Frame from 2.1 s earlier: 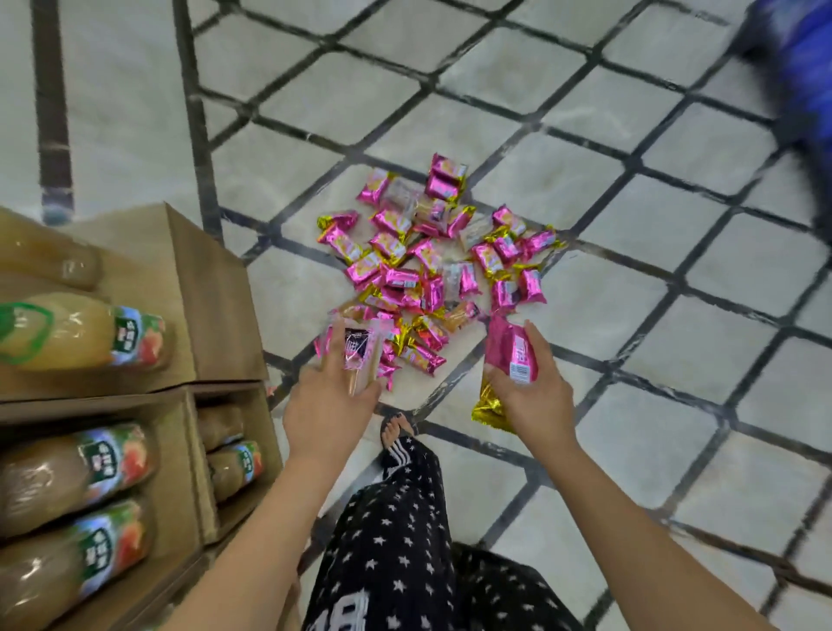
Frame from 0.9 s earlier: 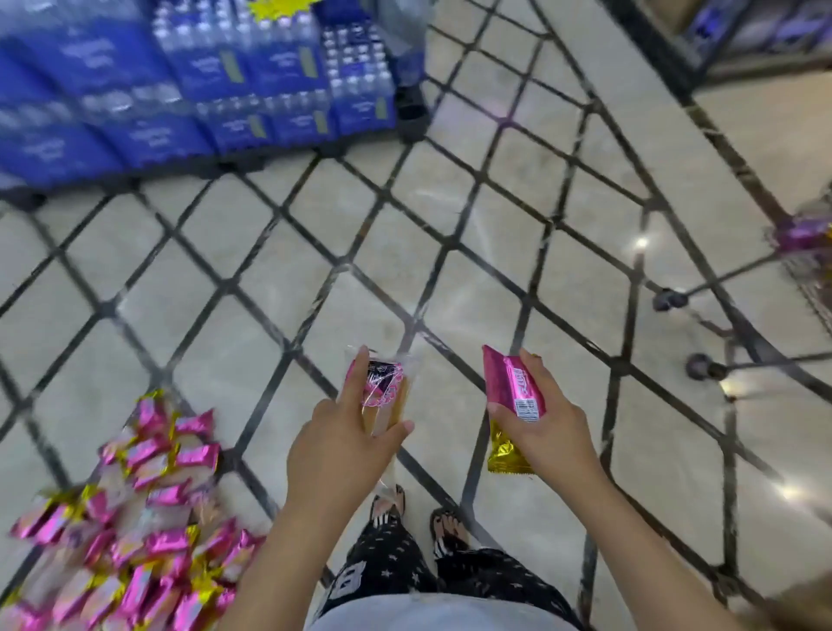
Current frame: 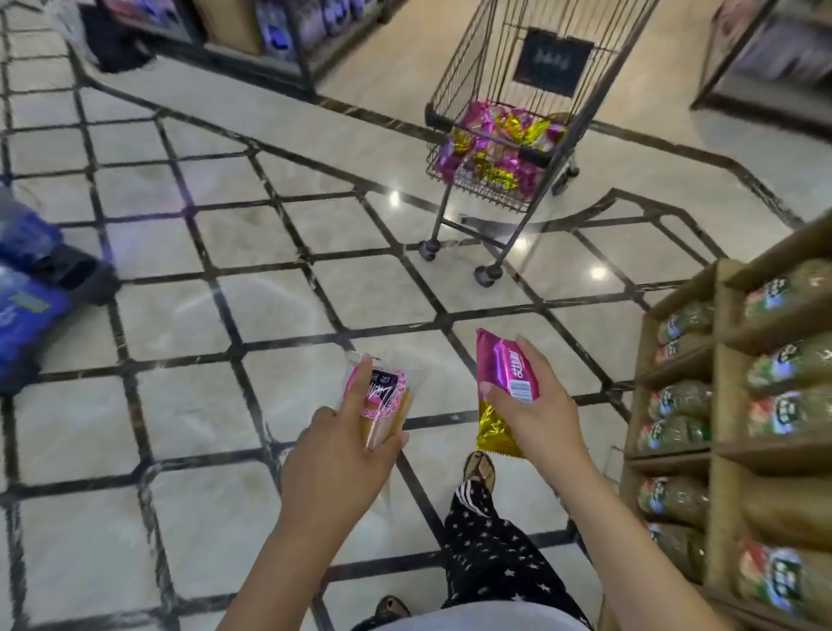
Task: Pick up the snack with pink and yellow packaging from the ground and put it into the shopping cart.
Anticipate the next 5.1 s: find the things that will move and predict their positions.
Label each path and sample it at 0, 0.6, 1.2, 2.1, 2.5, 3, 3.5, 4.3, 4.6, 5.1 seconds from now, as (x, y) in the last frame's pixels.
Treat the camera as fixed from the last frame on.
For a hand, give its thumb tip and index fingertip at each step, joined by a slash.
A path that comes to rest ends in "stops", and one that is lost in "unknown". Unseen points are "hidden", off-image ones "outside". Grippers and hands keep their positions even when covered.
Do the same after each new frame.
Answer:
cake in clear wrapper: (382, 406) (507, 204) (444, 53) (510, 6) (497, 12) (487, 34) hidden hidden hidden hidden
pink and yellow snack pack: (504, 388) (579, 239) (515, 115) (559, 52) (526, 83) hidden hidden hidden hidden hidden
left hand: (407, 424)/(364, 350) (514, 243)/(488, 176) (457, 96)/(439, 42) (513, 33)/(498, 9) (495, 41)/(497, 33) (481, 117)/(512, 127) (382, 236)/(424, 261) (266, 477)/(298, 540) outside outside
right hand: (482, 381)/(519, 335) (565, 221)/(593, 196) (502, 99)/(532, 87) (552, 33)/(582, 37) (534, 75)/(559, 92) (468, 176)/(479, 212) (334, 293)/(324, 341) (198, 503)/(149, 563) outside outside

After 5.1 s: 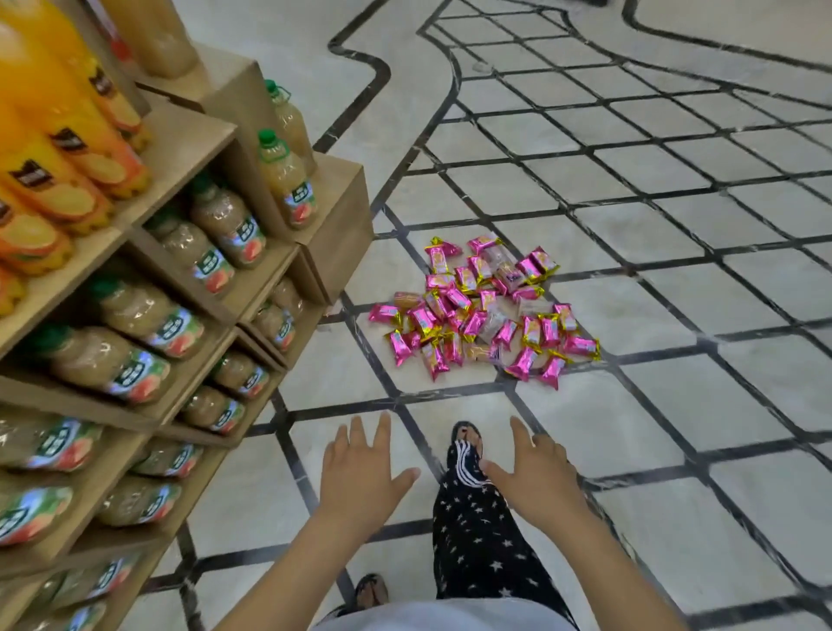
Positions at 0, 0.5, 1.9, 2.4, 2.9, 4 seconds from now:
pink and yellow snack pack: (399, 346) (399, 346) (398, 344) (386, 369) (365, 361) (319, 423)
pink and yellow snack pack: (434, 359) (434, 359) (430, 358) (428, 360) (416, 347) (365, 311)
left hand: (418, 459)/(383, 404) (442, 345)/(405, 323) (401, 338)/(382, 327) (395, 369)/(380, 350) (376, 364)/(363, 336) (332, 391)/(263, 397)
right hand: (483, 454)/(517, 413) (502, 337)/(519, 316) (425, 374)/(439, 347) (424, 373)/(437, 344) (414, 357)/(417, 331) (357, 324)/(334, 286)

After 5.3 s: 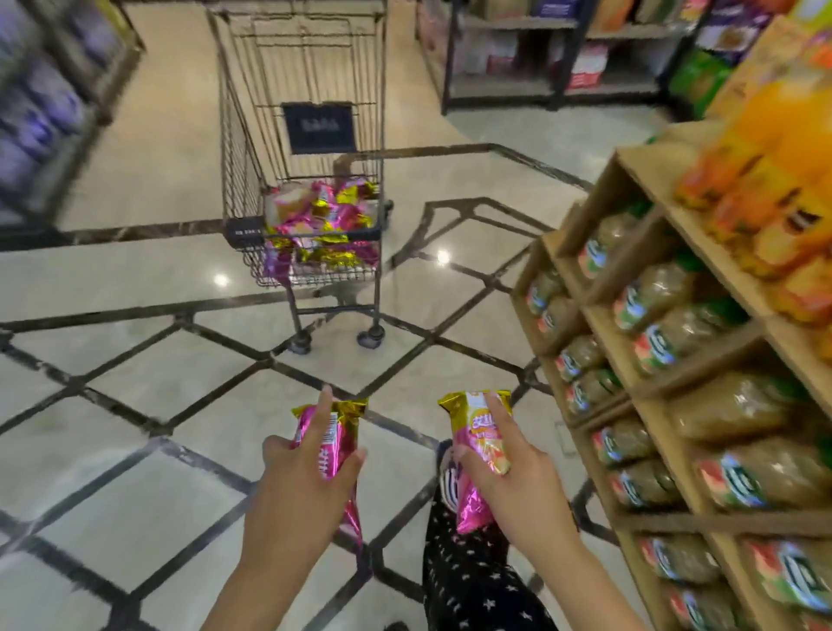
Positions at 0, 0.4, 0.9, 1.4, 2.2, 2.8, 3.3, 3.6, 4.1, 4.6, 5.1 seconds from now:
pink and yellow snack pack: (333, 449) (378, 263) (307, 185) (258, 114) hidden hidden hidden hidden hidden hidden hidden
pink and yellow snack pack: (478, 449) (470, 254) (391, 189) (315, 117) hidden hidden hidden hidden hidden hidden hidden
left hand: (365, 440)/(324, 377) (400, 256)/(367, 217) (326, 184)/(295, 148) (273, 121)/(250, 90) (325, 148)/(317, 144) (427, 294)/(455, 281) (432, 547)/(493, 542) outside outside outside outside
right hand: (463, 443)/(488, 388) (456, 249)/(464, 219) (377, 182)/(389, 165) (302, 118)/(323, 105) (350, 149)/(383, 162) (435, 330)/(477, 363) (427, 610)/outside outside outside outside outside

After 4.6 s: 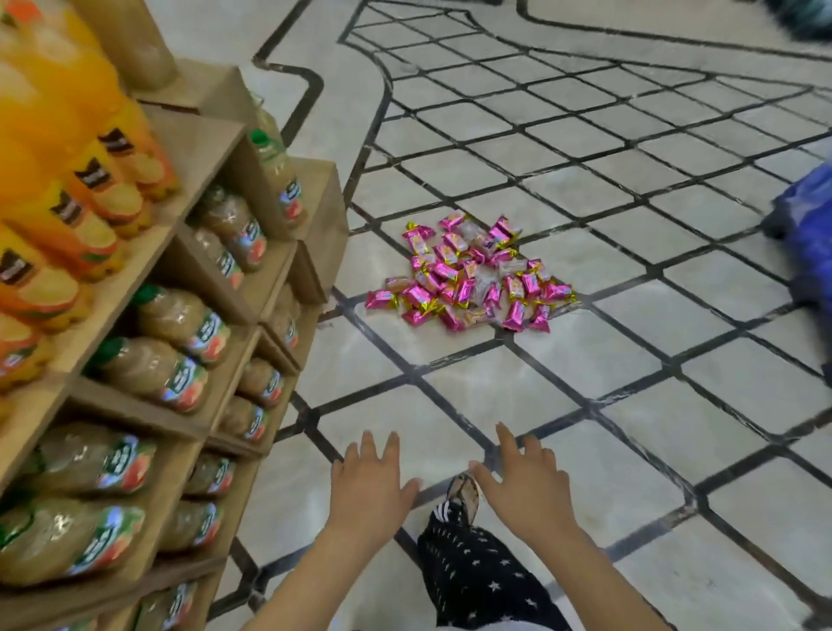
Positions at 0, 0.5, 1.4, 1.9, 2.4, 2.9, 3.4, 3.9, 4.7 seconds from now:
pink and yellow snack pack: (515, 315) (515, 315) (515, 315) (515, 315) (518, 309) (527, 281) (592, 146) (632, 114) (678, 164)
pink and yellow snack pack: (541, 316) (541, 316) (541, 316) (541, 316) (540, 312) (558, 285) (643, 154) (694, 127) (694, 236)
left hand: (418, 472)/(391, 423) (505, 335)/(480, 299) (545, 218)/(529, 196) (559, 261)/(541, 247) (529, 315)/(517, 294) (536, 281)/(527, 260) (605, 143)/(596, 122) (652, 108)/(643, 81) (698, 166)/(732, 136)
right hand: (474, 457)/(499, 418) (556, 329)/(580, 317) (595, 237)/(616, 239) (611, 258)/(628, 257) (533, 313)/(552, 305) (553, 286)/(567, 273) (637, 154)/(655, 134) (682, 127)/(718, 98) (705, 213)/(749, 227)

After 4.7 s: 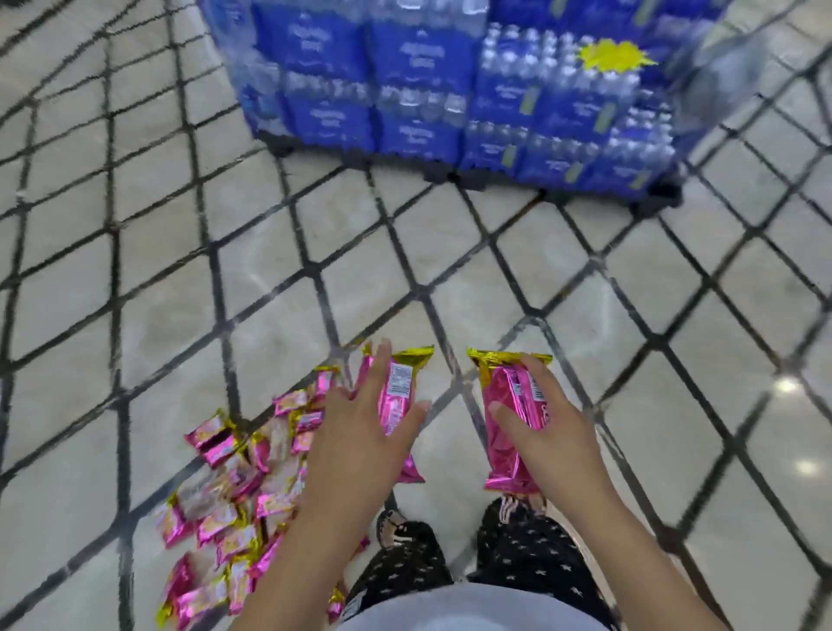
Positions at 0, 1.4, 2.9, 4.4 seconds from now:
pink and yellow snack pack: (394, 403) outside outside hidden
pink and yellow snack pack: (515, 414) outside outside hidden
left hand: (429, 398)/(385, 333) outside outside outside
right hand: (494, 398)/(518, 350) outside outside outside

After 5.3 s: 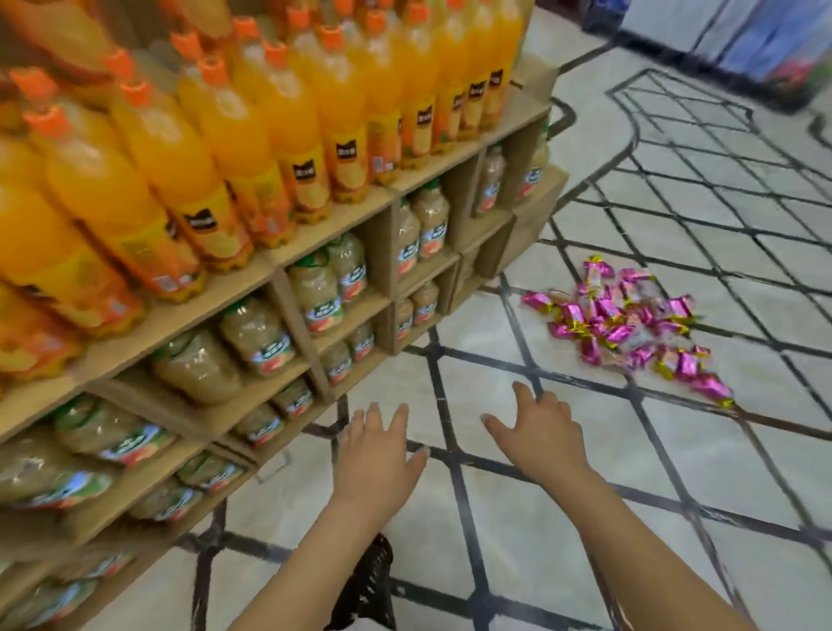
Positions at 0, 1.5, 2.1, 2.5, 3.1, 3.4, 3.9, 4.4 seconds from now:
pink and yellow snack pack: hidden (579, 311) (579, 311) (579, 311) (573, 313) (570, 310) (587, 284) (689, 184)
pink and yellow snack pack: hidden (595, 343) (595, 343) (595, 343) (586, 344) (579, 345) (623, 312) (751, 205)
left hand: (426, 439)/(401, 393) (655, 280)/(643, 258) (668, 250)/(652, 233) (610, 304)/(592, 289) (580, 317)/(564, 299) (570, 319)/(568, 298) (591, 294)/(587, 274) (696, 198)/(688, 173)
right hand: (486, 407)/(516, 382) (706, 314)/(735, 320) (717, 278)/(741, 285) (646, 331)/(662, 330) (582, 347)/(593, 342) (569, 351)/(584, 342) (614, 315)/(629, 308) (737, 211)/(756, 201)

